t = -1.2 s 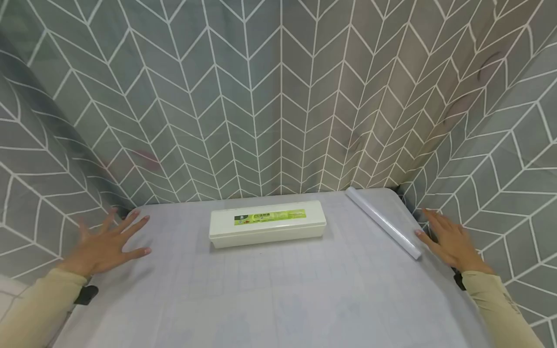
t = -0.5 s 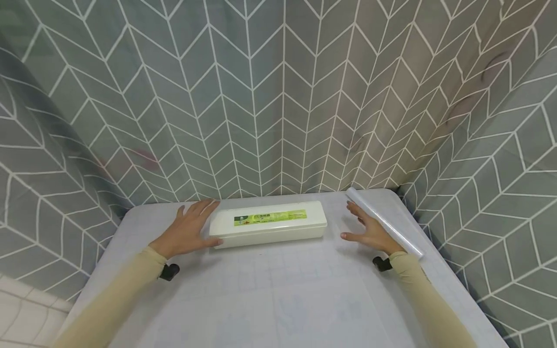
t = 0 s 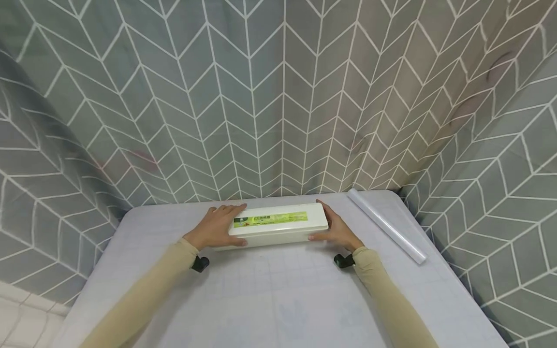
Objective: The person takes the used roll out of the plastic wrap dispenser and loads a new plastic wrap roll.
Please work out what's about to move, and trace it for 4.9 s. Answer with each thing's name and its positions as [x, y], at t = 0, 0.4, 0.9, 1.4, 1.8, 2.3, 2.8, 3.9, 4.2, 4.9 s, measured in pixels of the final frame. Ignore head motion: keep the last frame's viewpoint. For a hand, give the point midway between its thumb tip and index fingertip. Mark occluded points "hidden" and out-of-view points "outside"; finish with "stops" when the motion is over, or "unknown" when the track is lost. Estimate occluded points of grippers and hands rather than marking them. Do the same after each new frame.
white dispenser lid with green label: [269, 218] [270, 219] [270, 220] [270, 220] [269, 220] [256, 209] [215, 209] [142, 248] [134, 260] [134, 267]
left hand: [243, 224] [245, 226] [244, 226] [243, 227] [242, 227] [225, 219] [179, 229] [109, 283] [104, 296] [106, 298]

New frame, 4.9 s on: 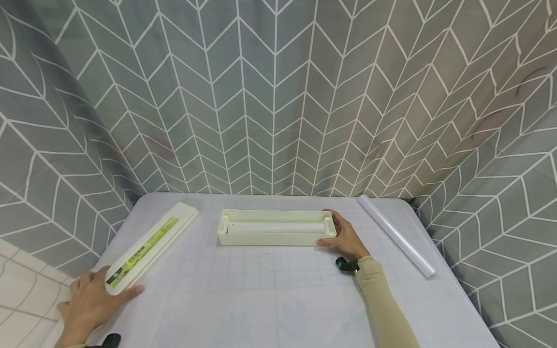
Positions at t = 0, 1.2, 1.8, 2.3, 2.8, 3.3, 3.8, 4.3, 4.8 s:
left hand: [117, 279] [122, 277] [199, 240] [218, 225] [226, 226] stops
right hand: [319, 228] [320, 228] [322, 217] [307, 210] [295, 221] [287, 226] [281, 230] [283, 231] [285, 232]

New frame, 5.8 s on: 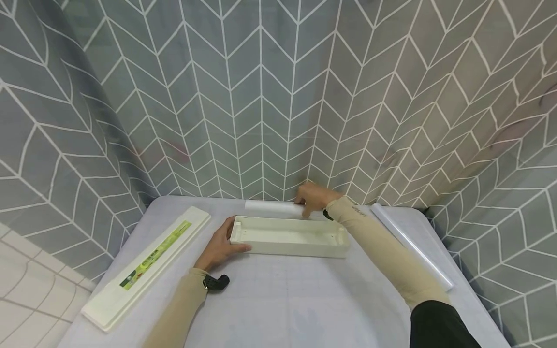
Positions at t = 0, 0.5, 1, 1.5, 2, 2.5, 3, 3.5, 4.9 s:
new shiny plastic wrap roll: [410, 244] [410, 244] [410, 244] [410, 244] [410, 244] [410, 244] [410, 244] [410, 244] [401, 231]
right hand: [305, 212] [294, 215] [293, 216] [291, 215] [291, 217] [296, 215] [341, 210] [392, 227] [401, 235]

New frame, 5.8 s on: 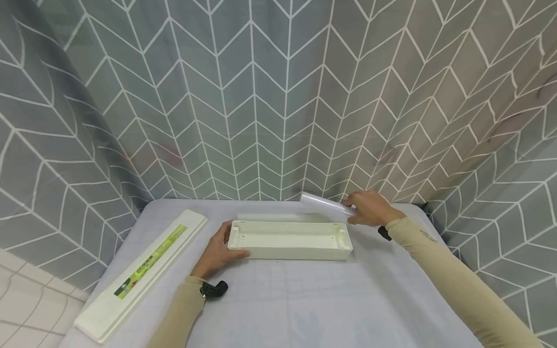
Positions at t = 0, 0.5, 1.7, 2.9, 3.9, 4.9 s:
white dispenser lid with green label: [148, 264] [148, 264] [148, 264] [148, 264] [148, 264] [171, 241]
new shiny plastic wrap roll: [350, 213] [316, 218] [283, 237] [285, 240] stops
left hand: [241, 239] [241, 239] [241, 239] [241, 239] [241, 237] [174, 241]
right hand: [345, 214] [314, 223] [288, 242] [289, 242] [318, 227] [338, 242]

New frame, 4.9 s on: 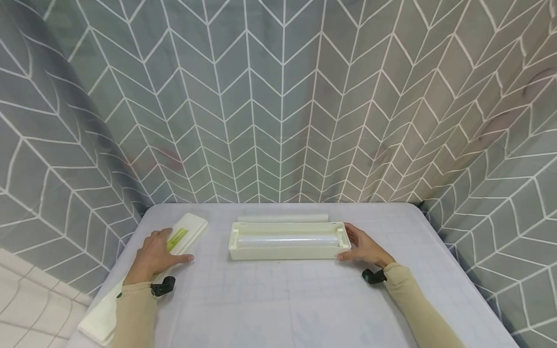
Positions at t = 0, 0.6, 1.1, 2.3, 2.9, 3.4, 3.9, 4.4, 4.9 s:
white dispenser lid with green label: [172, 244] [169, 248] [167, 243] [274, 227] [292, 231] stops
left hand: [176, 243] [169, 248] [170, 241] [289, 227] [315, 234] [314, 237] [315, 237] [314, 237] [277, 235]

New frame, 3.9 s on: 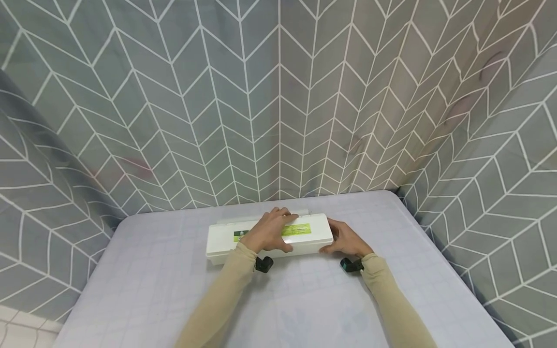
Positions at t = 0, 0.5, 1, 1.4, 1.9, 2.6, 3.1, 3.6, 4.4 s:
left hand: [294, 234] [294, 234] [256, 235] [231, 240] [225, 238] [222, 239] stops

